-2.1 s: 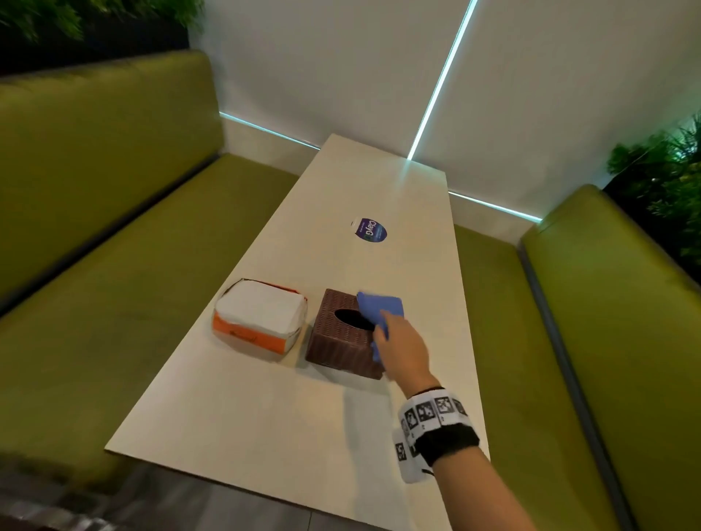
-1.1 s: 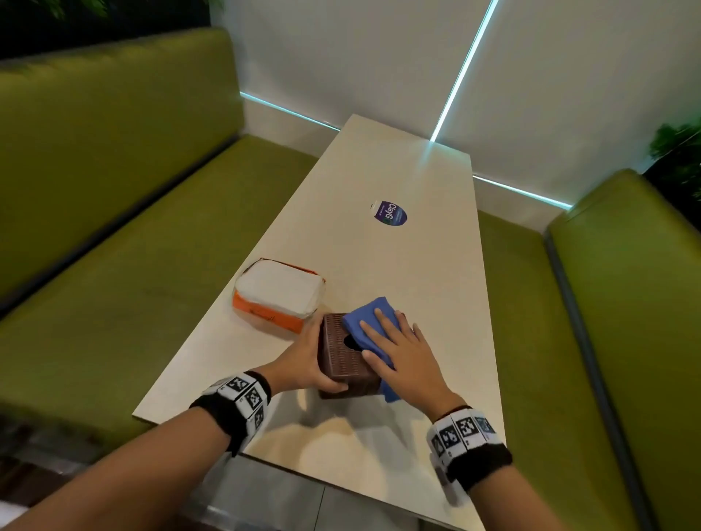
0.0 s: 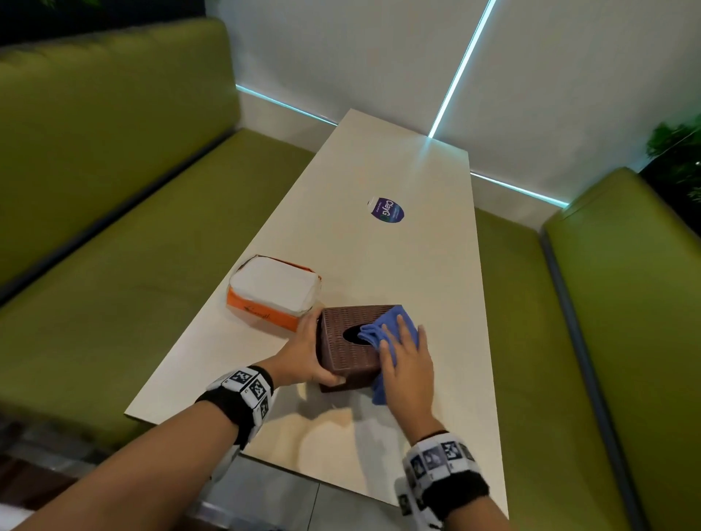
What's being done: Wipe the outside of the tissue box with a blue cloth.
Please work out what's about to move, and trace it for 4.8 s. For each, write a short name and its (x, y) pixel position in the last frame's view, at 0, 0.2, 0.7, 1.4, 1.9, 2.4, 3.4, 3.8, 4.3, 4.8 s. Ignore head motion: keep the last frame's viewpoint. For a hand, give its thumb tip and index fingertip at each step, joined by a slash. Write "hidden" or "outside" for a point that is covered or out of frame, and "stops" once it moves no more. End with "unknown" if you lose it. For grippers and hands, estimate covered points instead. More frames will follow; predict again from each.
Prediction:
brown woven tissue box: (357, 347) (365, 335) (362, 345) (358, 349) (357, 349) (368, 352) (386, 349) (388, 349) (356, 354) (361, 355)
blue cloth: (391, 334) (365, 335) (412, 312) (391, 311) (393, 312) (419, 319) (337, 342) (347, 339) (390, 336) (405, 340)
left hand: (345, 381)/(331, 309) (342, 374)/(324, 304) (337, 378)/(329, 305) (344, 382)/(339, 312) (344, 381)/(337, 311) (344, 386)/(340, 315) (338, 386)/(341, 343) (337, 373)/(335, 334) (340, 388)/(331, 316) (344, 390)/(334, 314)
right hand: (382, 341)/(377, 325) (347, 340)/(342, 315) (431, 272)/(415, 275) (382, 322)/(386, 305) (381, 321)/(387, 305) (435, 304)/(422, 306) (341, 377)/(338, 341) (333, 368)/(338, 339) (370, 355)/(382, 332) (386, 355)/(399, 333)

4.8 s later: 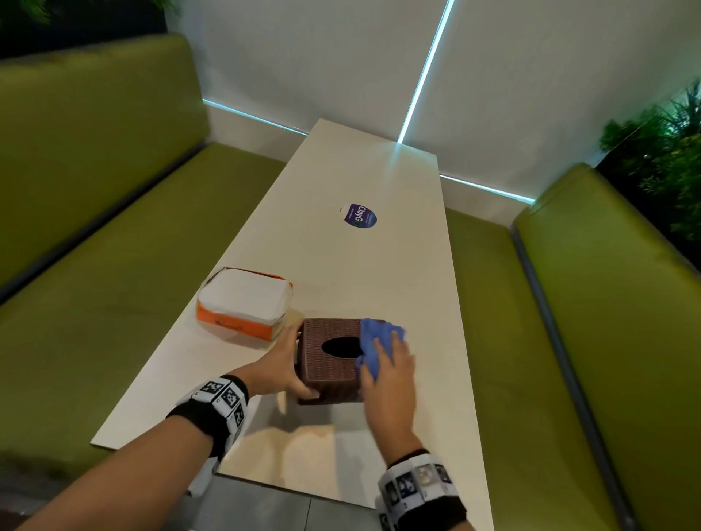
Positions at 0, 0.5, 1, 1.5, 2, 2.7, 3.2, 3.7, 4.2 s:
brown woven tissue box: (336, 360) (343, 357) (352, 343) (349, 355) (366, 346) (334, 358) stops
blue cloth: (379, 342) (403, 349) (415, 355) (430, 304) (312, 325) (327, 319) (347, 314) (373, 316) (377, 317)
left hand: (321, 397)/(309, 322) (325, 390)/(314, 319) (330, 388)/(317, 306) (322, 381)/(316, 320) (316, 381)/(315, 330) (317, 382)/(314, 324) stops
right hand: (360, 358)/(373, 336) (410, 331)/(401, 338) (418, 337)/(404, 340) (429, 285)/(432, 282) (299, 346)/(298, 323) (326, 334)/(322, 314) (344, 325)/(339, 310) (368, 323)/(365, 307) (365, 327)/(365, 314)

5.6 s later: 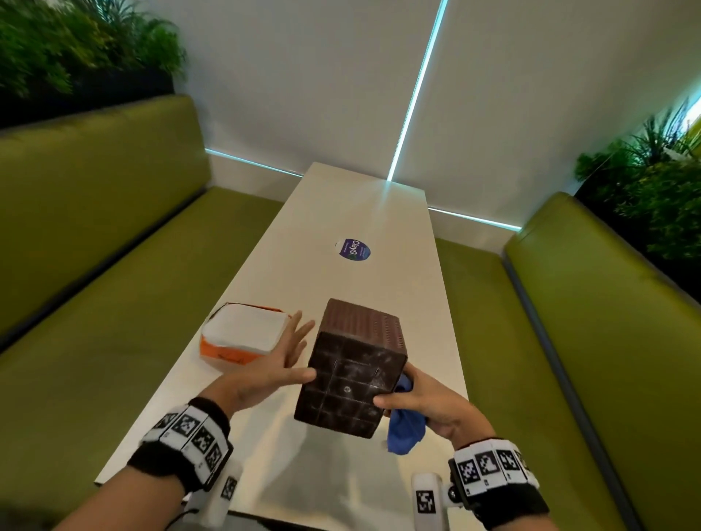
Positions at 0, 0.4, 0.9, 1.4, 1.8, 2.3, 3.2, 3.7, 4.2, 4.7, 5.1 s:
brown woven tissue box: (353, 368) (340, 363) (351, 367) (347, 369) (340, 371) (338, 372) (348, 370) (351, 346) (359, 359) (346, 385) (341, 389)
blue cloth: (404, 423) (433, 350) (378, 321) (391, 318) (363, 326) (374, 327) (401, 356) (376, 425) (416, 413) (383, 344) (380, 351)
left hand: (319, 373)/(308, 313) (342, 371)/(321, 314) (365, 371)/(343, 312) (351, 384)/(329, 327) (339, 400)/(323, 335) (338, 403)/(321, 337) (339, 398)/(321, 335) (338, 377)/(336, 349) (326, 381)/(322, 326) (336, 417)/(321, 355) (328, 433)/(314, 366)
right hand: (373, 400)/(370, 363) (417, 320)/(426, 302) (366, 302)/(359, 305) (398, 295)/(393, 298) (358, 316)/(354, 320) (366, 329)/(364, 322) (403, 331)/(395, 346) (373, 398)/(357, 379) (388, 391)/(387, 360) (374, 328)/(370, 320) (366, 358)/(371, 342)

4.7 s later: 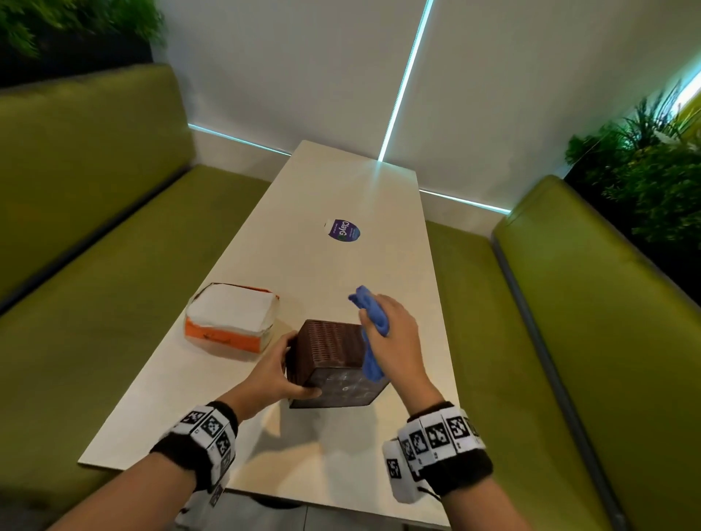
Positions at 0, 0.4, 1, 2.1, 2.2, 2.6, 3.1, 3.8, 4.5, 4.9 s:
brown woven tissue box: (334, 363) (329, 368) (339, 366) (355, 349) (349, 357) (335, 354) (326, 365) (328, 348) (340, 354) (335, 363)
blue cloth: (371, 323) (369, 330) (334, 332) (387, 415) (389, 419) (405, 336) (328, 322) (405, 354) (381, 421) (420, 330)
left hand: (323, 395)/(309, 335) (316, 410)/(302, 345) (313, 399)/(305, 347) (318, 375)/(299, 309) (324, 372)/(312, 297) (328, 374)/(312, 312) (327, 369)/(317, 324) (319, 367)/(302, 312) (302, 373)/(300, 301) (313, 388)/(301, 328)
right hand: (363, 307)/(359, 299) (354, 337)/(360, 322) (311, 346)/(317, 330) (365, 388)/(366, 367) (362, 398)/(363, 351) (394, 319)/(410, 290) (321, 345)/(318, 320) (401, 329)/(403, 330) (365, 395)/(367, 357) (415, 314)/(427, 291)

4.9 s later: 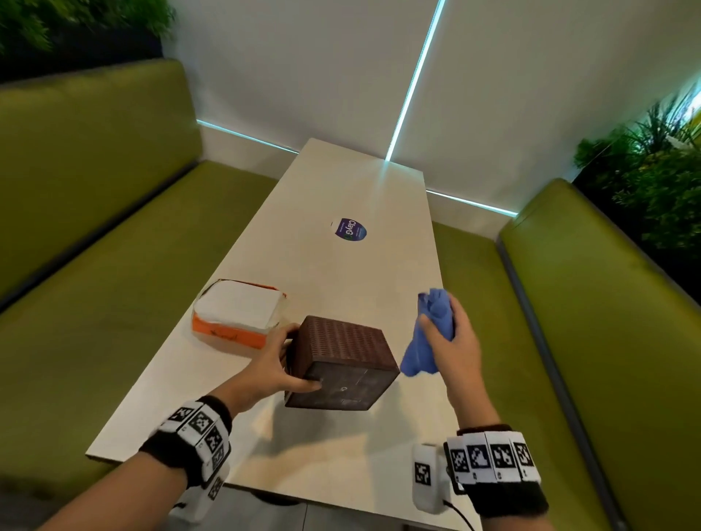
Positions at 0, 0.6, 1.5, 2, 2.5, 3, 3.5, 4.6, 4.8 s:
brown woven tissue box: (342, 362) (326, 364) (345, 343) (344, 355) (332, 359) (333, 361) (320, 353) (340, 346) (329, 369)
blue cloth: (428, 332) (356, 334) (369, 407) (379, 412) (351, 304) (372, 311) (377, 357) (391, 392) (384, 400)
left hand: (319, 387)/(307, 327) (318, 400)/(304, 336) (318, 380)/(312, 340) (324, 373)/(326, 302) (344, 366)/(336, 302) (330, 354)/(313, 301) (300, 310)/(305, 324) (313, 382)/(270, 318) (300, 408)/(287, 317)
right hand: (423, 316)/(436, 293) (344, 354)/(343, 329) (378, 378)/(364, 364) (355, 397)/(358, 343) (336, 318)/(337, 297) (363, 298)/(356, 299) (377, 336)/(367, 307) (384, 356)/(377, 344) (371, 367)/(364, 359)

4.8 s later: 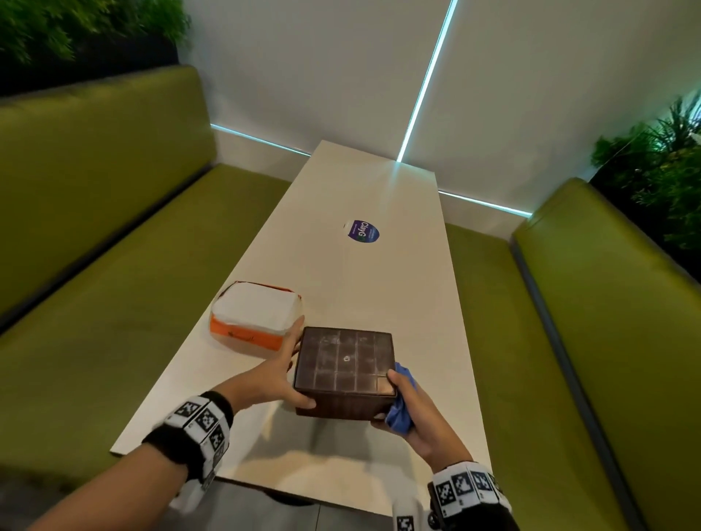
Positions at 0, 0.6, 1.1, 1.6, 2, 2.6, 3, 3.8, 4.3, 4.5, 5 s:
brown woven tissue box: (345, 371) (338, 371) (361, 365) (343, 367) (364, 366) (368, 367) (362, 368) (351, 363) (352, 356) (352, 356) (355, 352)
blue cloth: (401, 403) (385, 359) (323, 359) (347, 366) (316, 352) (329, 346) (313, 357) (437, 362) (427, 385) (430, 390) (430, 390)
left hand: (318, 410)/(303, 319) (324, 406)/(309, 325) (322, 403)/(308, 331) (321, 407)/(307, 331) (318, 398)/(308, 346) (325, 402)/(315, 327) (327, 406)/(318, 363) (319, 401)/(312, 323) (318, 387)/(313, 315) (320, 384)/(317, 312) (320, 380)/(320, 313)
right hand: (388, 369)/(380, 361) (370, 386)/(369, 362) (307, 390)/(309, 373) (340, 389)/(334, 370) (308, 355)/(304, 343) (318, 356)/(316, 337) (299, 395)/(295, 379) (435, 339)/(428, 338) (405, 364)/(418, 331) (379, 393)/(380, 315) (385, 384)/(375, 309)

